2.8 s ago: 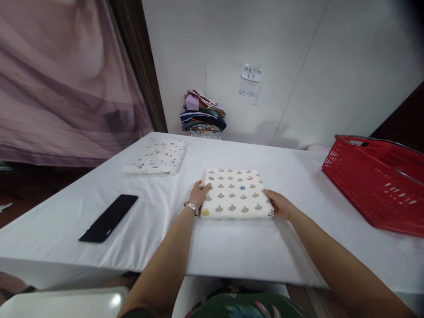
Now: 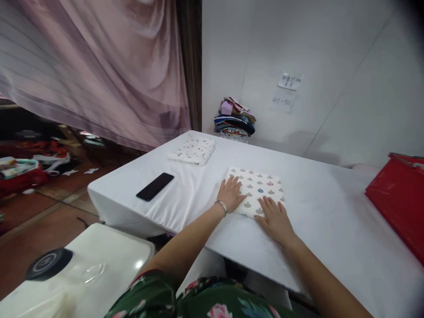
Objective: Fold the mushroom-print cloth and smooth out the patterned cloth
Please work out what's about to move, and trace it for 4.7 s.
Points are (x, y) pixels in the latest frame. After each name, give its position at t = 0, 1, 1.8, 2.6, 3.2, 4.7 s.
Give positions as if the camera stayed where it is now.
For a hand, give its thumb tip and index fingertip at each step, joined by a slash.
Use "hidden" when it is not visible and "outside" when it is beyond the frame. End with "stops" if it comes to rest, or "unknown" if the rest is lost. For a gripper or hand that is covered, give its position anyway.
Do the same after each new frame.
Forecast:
left hand: (244, 196)/(241, 184) (249, 188)/(242, 179) (236, 172)/(229, 167) (238, 166)/(238, 167) (234, 170)/(238, 165) (240, 166)/(237, 170)
right hand: (257, 216)/(258, 200) (261, 188)/(266, 181) (270, 186)/(274, 178) (281, 181)/(284, 174) (283, 182)/(284, 172) (274, 179)/(280, 178)

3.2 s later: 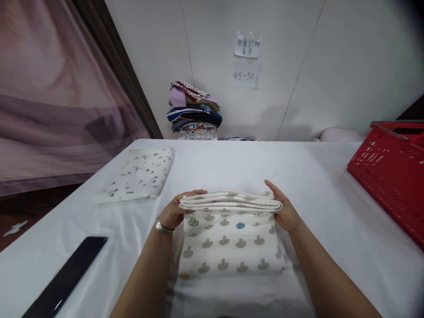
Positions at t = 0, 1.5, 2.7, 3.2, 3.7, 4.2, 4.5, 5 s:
folded mushroom-print cloth: (231, 228) (230, 224) (205, 224) (204, 225) (224, 234) (229, 227) (263, 226) (263, 226)
left hand: (194, 211)/(201, 196) (206, 192)/(205, 195) (165, 218)/(169, 215) (164, 215)/(169, 215) (205, 265)/(212, 254) (203, 263)/(207, 256) (248, 282)/(245, 276) (231, 244)/(225, 236)
right hand: (268, 207)/(266, 182) (255, 195)/(262, 185) (216, 180)/(221, 161) (240, 214)/(253, 199) (266, 187)/(275, 172) (252, 211)/(259, 189) (286, 197)/(286, 181) (240, 236)/(245, 235)

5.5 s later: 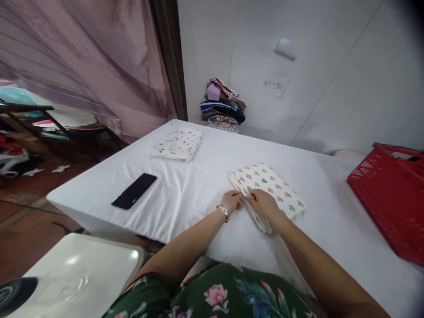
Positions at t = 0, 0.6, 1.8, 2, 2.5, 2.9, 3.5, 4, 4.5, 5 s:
right hand: (249, 197)/(252, 200) (253, 197)/(249, 200) (252, 197)/(252, 197) (252, 197)/(252, 197) (249, 199)/(249, 200) (252, 197)/(252, 197) (252, 196)/(252, 196) (247, 198)/(250, 194) (254, 194)/(253, 192) (255, 194)/(253, 191)

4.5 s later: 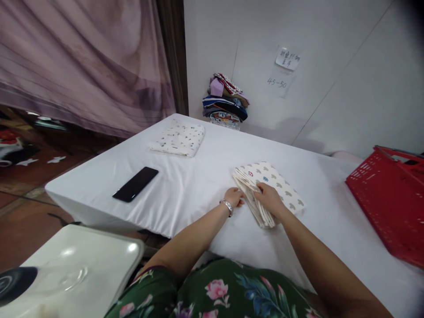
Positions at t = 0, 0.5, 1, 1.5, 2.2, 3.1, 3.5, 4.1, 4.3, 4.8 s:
left hand: (244, 194)/(240, 189) (246, 190)/(243, 187) (248, 190)/(249, 191) (246, 190)/(247, 194) (249, 193)/(249, 194) (242, 191)/(245, 190) (244, 196)/(247, 197) (244, 195)/(243, 195) stops
right hand: (256, 192)/(255, 190) (257, 191)/(255, 188) (257, 191)/(255, 187) (255, 192)/(253, 188) (257, 189)/(256, 184) (254, 194)/(253, 186) (255, 195)/(253, 188) (256, 194)/(253, 179) stops

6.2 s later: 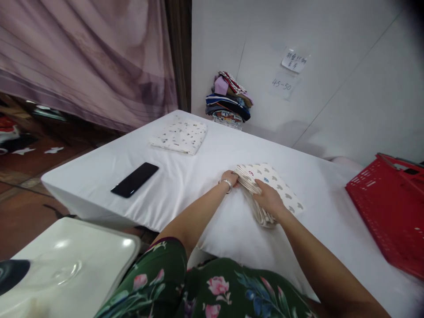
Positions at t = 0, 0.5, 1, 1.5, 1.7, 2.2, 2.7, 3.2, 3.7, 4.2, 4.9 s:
left hand: (237, 176)/(237, 176) (231, 173)/(232, 171) (231, 173)/(231, 172) (230, 174)/(232, 161) (231, 175)/(238, 164) (228, 174)/(233, 169) (232, 172)/(234, 170) (232, 174)/(233, 170) (230, 173)/(231, 170) (252, 184)/(251, 174) (239, 189)/(242, 185)
right hand: (256, 194)/(256, 180) (249, 197)/(246, 185) (248, 198)/(245, 186) (247, 200)/(244, 187) (248, 199)/(244, 187) (252, 208)/(244, 193) (255, 219)/(245, 205) (254, 221)/(251, 203) (260, 201)/(260, 191) (260, 201)/(260, 191) (264, 200)/(262, 194)

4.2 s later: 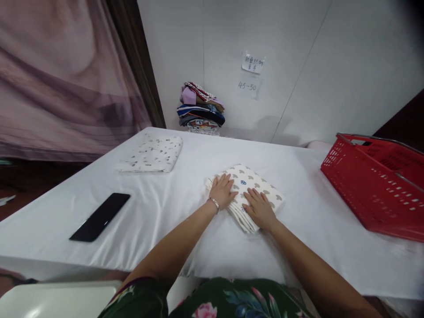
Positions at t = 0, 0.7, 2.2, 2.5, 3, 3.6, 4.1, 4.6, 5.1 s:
left hand: (234, 189)/(232, 179) (222, 198)/(225, 192) (233, 203)/(234, 203) (228, 197)/(226, 200) (206, 182)/(209, 177) (208, 181)/(211, 181) (206, 183)/(209, 182) (213, 185)/(217, 185) (210, 188)/(214, 187)
right hand: (245, 205)/(244, 193) (249, 203)/(246, 196) (240, 219)/(235, 217) (243, 220)/(236, 219) (235, 225)/(231, 209) (230, 198)/(228, 199) (226, 199)/(225, 201) stops

